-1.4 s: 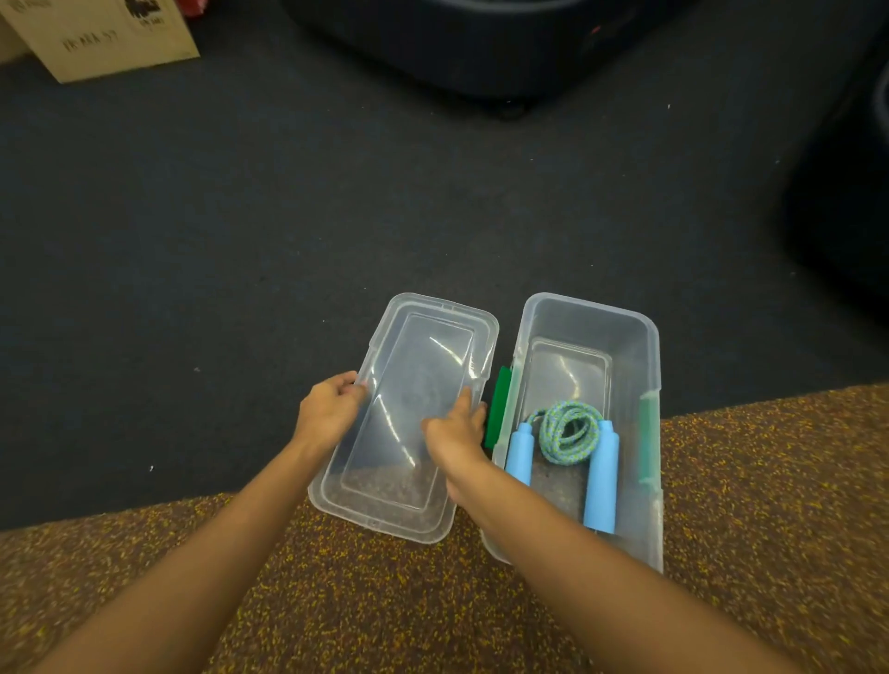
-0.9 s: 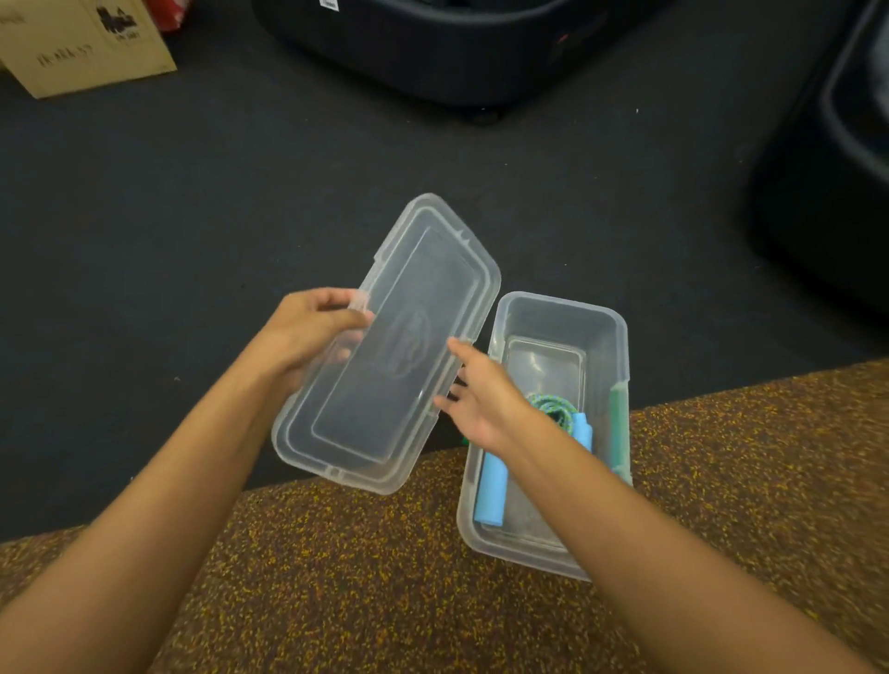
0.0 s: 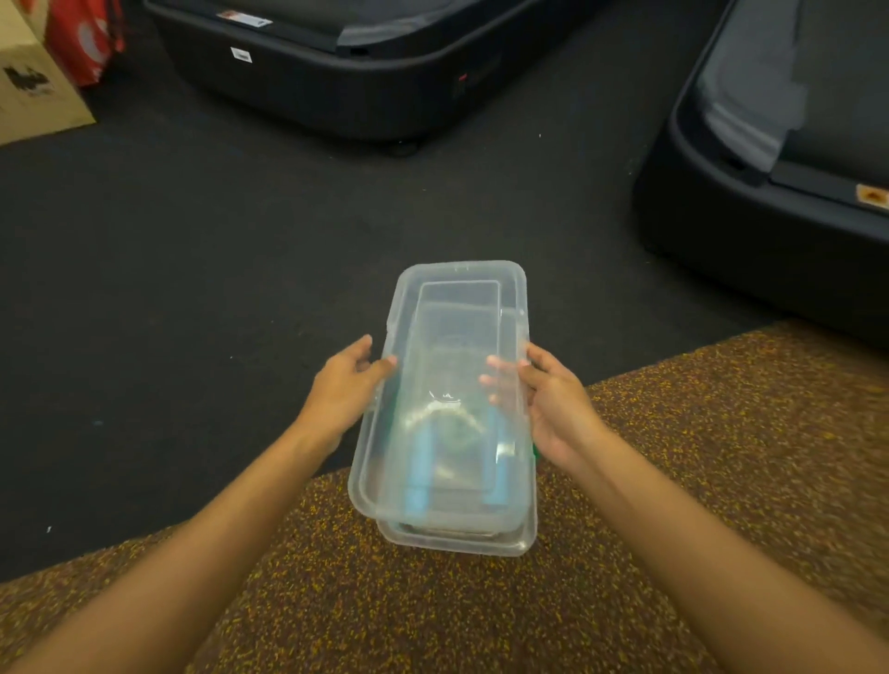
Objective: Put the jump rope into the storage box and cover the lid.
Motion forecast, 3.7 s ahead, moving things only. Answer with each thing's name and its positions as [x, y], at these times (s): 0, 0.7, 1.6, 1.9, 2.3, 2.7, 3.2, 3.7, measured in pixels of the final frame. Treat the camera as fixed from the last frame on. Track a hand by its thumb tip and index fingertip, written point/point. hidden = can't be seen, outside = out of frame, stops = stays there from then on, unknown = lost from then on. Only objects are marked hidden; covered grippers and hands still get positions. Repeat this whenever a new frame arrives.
clear plastic box lid: [449, 393] [461, 421] stops
left hand: [394, 356]/[373, 337] [410, 385]/[409, 381] [412, 386]/[406, 381] [407, 384]/[408, 402] [419, 403]/[393, 377] [435, 413]/[394, 373] [430, 416]/[395, 365] [475, 389]/[422, 332]
right hand: [515, 360]/[502, 341] [535, 399]/[522, 396] [519, 400]/[521, 382] [533, 401]/[549, 402] [517, 414]/[552, 375] [490, 432]/[518, 383] [492, 431]/[519, 380] [529, 390]/[571, 341]

